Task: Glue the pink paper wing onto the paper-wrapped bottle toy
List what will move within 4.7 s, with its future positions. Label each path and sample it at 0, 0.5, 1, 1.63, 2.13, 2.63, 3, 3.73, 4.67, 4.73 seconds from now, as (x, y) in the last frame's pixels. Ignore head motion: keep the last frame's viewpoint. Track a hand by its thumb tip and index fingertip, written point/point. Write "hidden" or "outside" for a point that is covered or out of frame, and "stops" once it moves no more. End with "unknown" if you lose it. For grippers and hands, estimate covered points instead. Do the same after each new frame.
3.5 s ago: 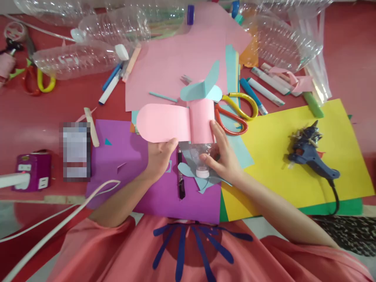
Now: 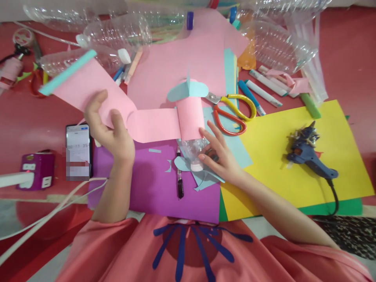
pink paper-wrapped bottle airplane toy: (191, 120) (184, 114) (190, 99) (196, 96) stops
pink paper wing: (91, 90) (184, 137) (213, 133) (192, 168) (187, 147) (189, 148) (191, 151) (190, 161) stops
dark blue hot glue gun: (307, 153) (307, 153) (307, 153) (307, 153) (307, 153) (303, 149) (282, 168) (238, 155) stops
left hand: (117, 107)/(108, 95) (201, 162)/(199, 160) (183, 138)/(185, 120) (197, 154)/(192, 163) (187, 140)/(190, 142) (187, 140)/(185, 148) (193, 146)/(185, 152) (194, 152)/(180, 162) (194, 151)/(177, 160) (193, 150)/(176, 160)
right hand: (200, 156)/(198, 128) (212, 151)/(205, 156) (228, 134)/(230, 142) (204, 162)/(205, 163) (311, 167)/(321, 144) (293, 159)/(309, 152) (269, 170)/(256, 166) (230, 166)/(230, 174) (229, 166)/(234, 175) (230, 166)/(235, 176)

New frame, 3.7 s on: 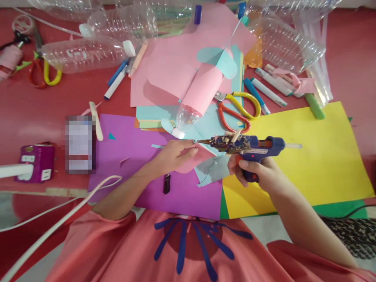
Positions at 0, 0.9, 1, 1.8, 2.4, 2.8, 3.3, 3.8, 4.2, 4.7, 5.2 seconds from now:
pink paper wing: (194, 157) (194, 156) (194, 156) (193, 151) (192, 148) (192, 148) (192, 148) (192, 148) (192, 149) (194, 149) (198, 155)
dark blue hot glue gun: (250, 147) (248, 147) (249, 147) (256, 146) (261, 144) (264, 144) (269, 145) (268, 146) (275, 148) (317, 153) (319, 159)
left hand: (198, 148)/(183, 158) (197, 147)/(180, 156) (197, 146)/(179, 155) (191, 141)/(179, 152) (188, 138)/(179, 150) (186, 138)/(175, 149) (186, 138)/(173, 149) (186, 138)/(171, 149) (186, 137)/(169, 149) (190, 138)/(171, 150) (190, 140)/(176, 154)
right hand: (235, 163)/(234, 171) (234, 162)/(238, 172) (234, 162)/(238, 173) (238, 163)/(244, 172) (241, 161)/(247, 171) (243, 161)/(249, 171) (246, 162)/(253, 170) (247, 161)/(254, 171) (249, 162)/(248, 165) (299, 168)/(311, 155) (324, 165)/(321, 156)

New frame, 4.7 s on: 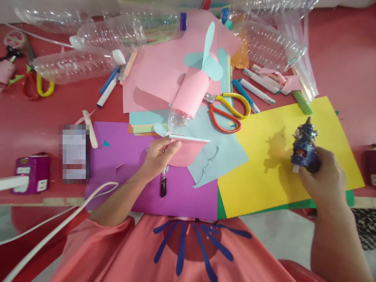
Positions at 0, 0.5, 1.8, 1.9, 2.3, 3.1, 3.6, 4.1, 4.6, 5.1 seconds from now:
pink paper-wrapped bottle airplane toy: (191, 94) (191, 94) (191, 94) (191, 94) (191, 94) (191, 94) (190, 96) (189, 103) (186, 122) (190, 124)
pink paper wing: (187, 151) (192, 157) (209, 161) (209, 164) (208, 164) (222, 150) (230, 123) (234, 127) (230, 128) (236, 122)
left hand: (182, 141)/(164, 154) (182, 143)/(171, 157) (193, 159)/(191, 130) (195, 162)/(192, 131) (195, 161)/(192, 132) (177, 149)/(177, 122) (169, 124)/(167, 117) (172, 128)/(170, 126) (177, 132)/(171, 151) (176, 133)/(176, 147)
right hand: (293, 164)/(304, 150) (315, 159)/(312, 151) (212, 162)/(206, 156) (212, 164)/(204, 159) (211, 162)/(200, 160) (202, 151)/(199, 157) (213, 125)/(201, 120) (218, 130)/(207, 130) (220, 138)/(209, 137) (224, 124)/(223, 127)

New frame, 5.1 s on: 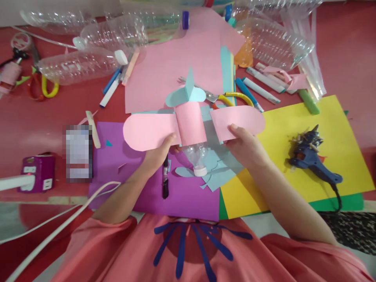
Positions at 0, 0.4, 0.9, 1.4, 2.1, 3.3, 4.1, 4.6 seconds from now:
left hand: (177, 134)/(178, 148) (177, 138)/(174, 152) (179, 142)/(176, 154) (179, 142)/(180, 153) (179, 141)/(177, 153) (179, 141)/(182, 152) (181, 142)/(183, 147) (186, 141)/(181, 150)
right hand: (225, 124)/(225, 127) (216, 130)/(222, 137) (216, 131)/(221, 139) (216, 132)/(220, 140) (215, 133)/(219, 141) (208, 137)/(216, 149) (207, 137)/(214, 149) (206, 137)/(219, 152)

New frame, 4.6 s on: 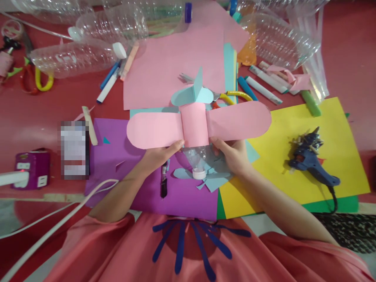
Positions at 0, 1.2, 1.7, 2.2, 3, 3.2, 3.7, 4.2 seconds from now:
pink paper wing: (239, 122) (243, 122) (244, 123) (249, 124) stops
left hand: (186, 141)/(181, 150) (188, 141)/(183, 154) (189, 143)/(183, 154) (191, 145)/(186, 153) (194, 148)/(187, 157) stops

